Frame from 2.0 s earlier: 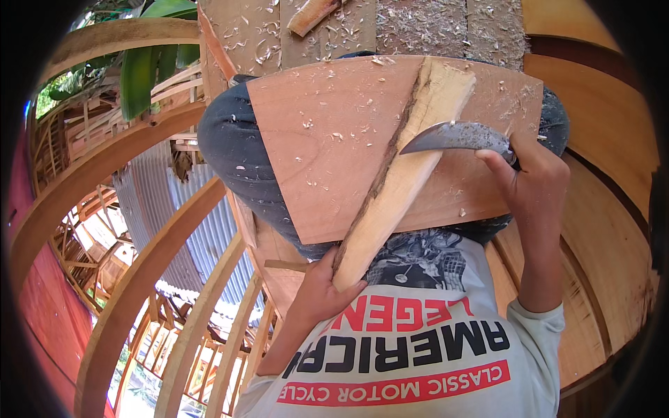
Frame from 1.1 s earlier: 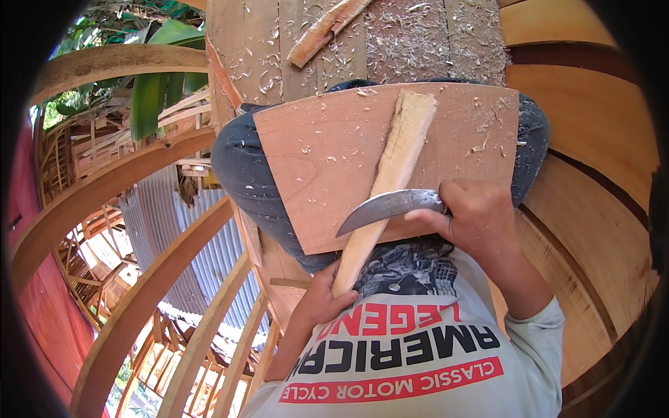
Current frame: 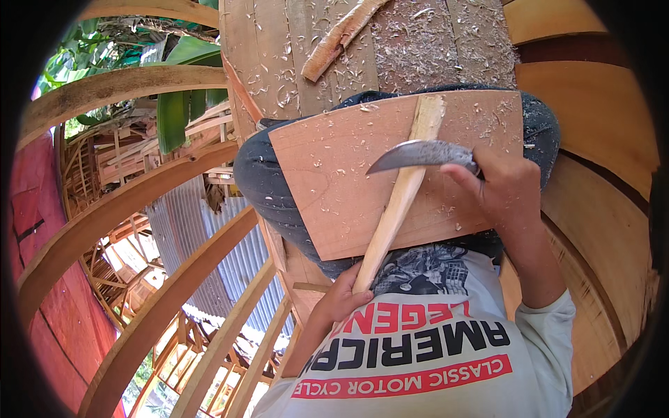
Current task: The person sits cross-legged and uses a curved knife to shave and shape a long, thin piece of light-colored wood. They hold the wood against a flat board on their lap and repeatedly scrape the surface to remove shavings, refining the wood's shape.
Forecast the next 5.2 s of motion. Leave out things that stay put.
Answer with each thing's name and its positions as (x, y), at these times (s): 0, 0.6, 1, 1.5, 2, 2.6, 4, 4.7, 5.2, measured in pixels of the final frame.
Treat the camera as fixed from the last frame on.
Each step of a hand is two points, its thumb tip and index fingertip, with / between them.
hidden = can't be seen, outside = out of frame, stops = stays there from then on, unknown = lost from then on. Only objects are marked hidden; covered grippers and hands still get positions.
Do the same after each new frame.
long light-colored wooden stick: (397, 209) (396, 211) (389, 207) (379, 206) (389, 204) (382, 197) (399, 209) (397, 219) (400, 214)
curved knife: (439, 154) (422, 176) (446, 138) (480, 100) (466, 77) (471, 123) (436, 173) (417, 199) (555, 80)
left hand: (372, 294)/(373, 259) (372, 293)/(374, 259) (370, 291)/(374, 259) (349, 282)/(364, 276) (353, 280)/(370, 277) (341, 271)/(368, 270) (356, 255)/(384, 264) (353, 258)/(384, 270) (352, 260)/(382, 272)
right hand: (443, 169)/(482, 171) (436, 178)/(473, 179) (460, 151)/(493, 158) (482, 121)/(497, 129) (464, 109)/(491, 122) (477, 141)/(488, 152) (436, 189)/(472, 183) (420, 213)/(456, 206) (546, 90)/(558, 123)

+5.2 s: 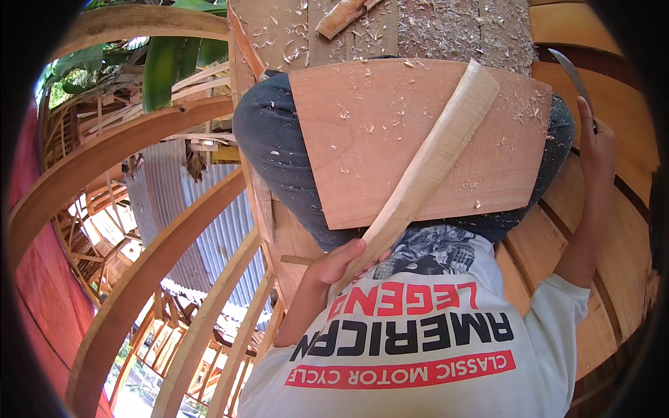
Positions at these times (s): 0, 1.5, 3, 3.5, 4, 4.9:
long light-colored wooden stick: (415, 188) (427, 184) (423, 185) (426, 180) (415, 179) (409, 179)
curved knife: (580, 89) (562, 92) (464, 166) (529, 83) (478, 115) (467, 128)
left hand: (361, 234)/(388, 249) (379, 243)/(391, 257) (389, 246)/(390, 247) (393, 246)/(390, 240) (376, 235)/(387, 247) (372, 233)/(387, 247)
right hand: (573, 95)/(575, 127) (552, 113)/(567, 149) (456, 179)/(493, 177) (527, 95)/(552, 125) (471, 127)/(505, 132) (468, 144)/(495, 142)

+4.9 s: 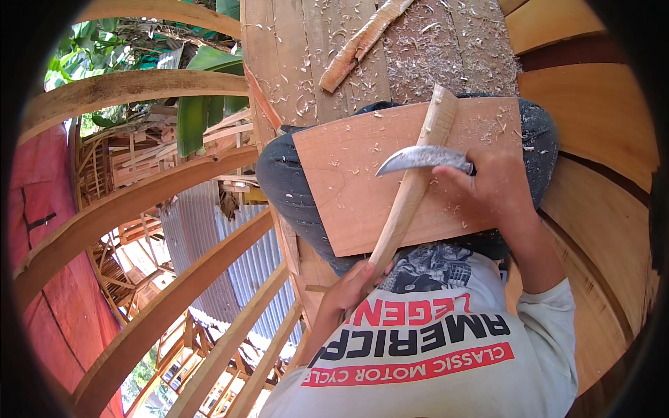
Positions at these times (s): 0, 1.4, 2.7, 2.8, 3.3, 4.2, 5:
long light-colored wooden stick: (403, 209) (408, 215) (234, 224) (222, 227) (245, 174) (459, 38) (475, 84)
curved knife: (440, 157) (496, 92) (533, 133) (558, 143) (566, 150) (531, 101) (478, 133)
flat plywood board: (408, 176) (408, 176) (423, 192) (427, 200) (433, 185) (436, 169) (436, 169)
left hand: (371, 258)/(390, 270) (374, 262)/(389, 275) (314, 264)/(310, 257) (310, 268)/(301, 242) (311, 232)/(304, 203) (450, 170)/(398, 141) (456, 225)/(433, 186)
right hand: (438, 171)/(472, 163) (492, 103)/(510, 126) (523, 152)/(527, 167) (533, 156)/(538, 178) (543, 160)/(550, 185) (523, 97)/(535, 118) (497, 116)/(509, 122)

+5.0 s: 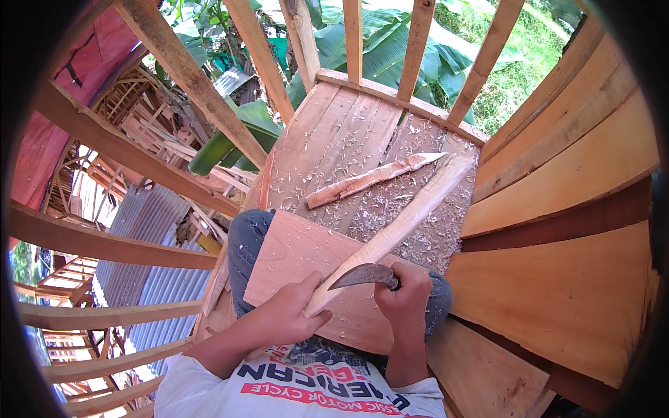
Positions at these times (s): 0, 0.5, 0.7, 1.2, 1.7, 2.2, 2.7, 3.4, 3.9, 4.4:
long light-colored wooden stick: (382, 242) (381, 265) (374, 268) (357, 260) (348, 258) (343, 249) (339, 243) (345, 248) (344, 245) (350, 250)
curved knife: (374, 274) (407, 267) (430, 251) (338, 287) (365, 277) (379, 263) (404, 258) (413, 254) (414, 253) (470, 254)
left hand: (328, 315)/(326, 288) (319, 331)/(324, 301) (307, 333)/(312, 304) (285, 317)/(299, 293) (271, 312)/(283, 301) (264, 307)/(275, 296) (261, 303)/(272, 291) stops
right hand: (392, 268)/(401, 275) (409, 269)/(417, 277) (418, 263)/(423, 270) (336, 296)/(349, 302) (376, 312)/(364, 300) (385, 291)/(368, 287) (400, 287)/(381, 294) (411, 278)/(392, 291) (407, 281)/(392, 293) (455, 272)/(433, 285)

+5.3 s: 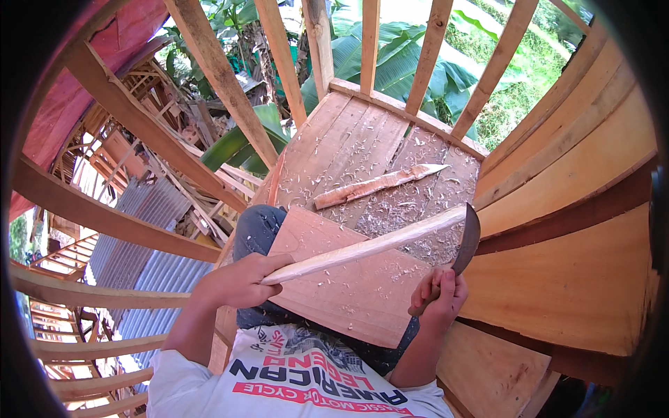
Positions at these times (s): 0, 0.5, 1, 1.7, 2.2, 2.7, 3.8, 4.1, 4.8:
long light-colored wooden stick: (361, 250) (363, 253) (355, 245) (353, 258) (350, 257) (347, 253) (337, 232) (363, 234) (353, 240)
curved knife: (464, 254) (430, 253) (448, 255) (390, 270) (425, 256) (455, 255) (387, 271) (350, 282) (355, 266)
left hand: (278, 289)/(289, 276) (281, 289)/(292, 276) (274, 290)/(286, 277) (270, 297)/(283, 283) (271, 296)/(282, 282) (267, 292)/(279, 278) (294, 289)/(303, 278) (326, 293)/(340, 279) (334, 309)/(346, 287)
right hand: (445, 269)/(429, 284) (417, 272)/(401, 289) (439, 273)/(423, 291) (395, 286)/(389, 309) (409, 276)/(395, 298) (445, 270)/(430, 289) (366, 293)/(371, 304) (339, 300)/(341, 312) (351, 272)/(362, 284)

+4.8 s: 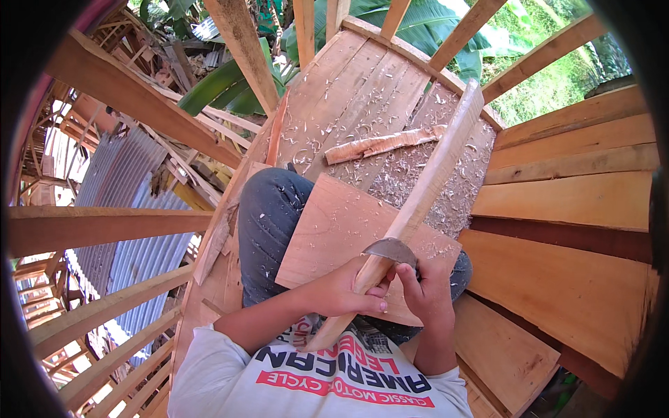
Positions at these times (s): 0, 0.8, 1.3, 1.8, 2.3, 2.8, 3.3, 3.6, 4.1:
long light-colored wooden stick: (403, 227) (423, 260) (405, 231) (339, 195) (306, 178) (261, 168) (360, 191) (409, 221) (415, 236)
curved knife: (397, 252) (515, 193) (400, 257) (460, 234) (468, 249) (469, 254) (459, 267) (404, 262) (421, 254)
left hand: (385, 309)/(392, 281) (369, 338)/(384, 315) (369, 325)/(382, 299) (333, 277)/(334, 249) (291, 250)/(292, 229) (279, 255)/(281, 227) (327, 286)/(340, 266) (365, 304)/(386, 284) (367, 325)/(387, 304)
right hand: (396, 262)/(401, 270) (502, 205)/(493, 236) (391, 265)/(424, 264) (456, 238)/(457, 258) (446, 257)/(447, 257) (444, 261)/(445, 257) (451, 259)/(443, 276) (396, 272)/(414, 276) (409, 262)/(453, 259)

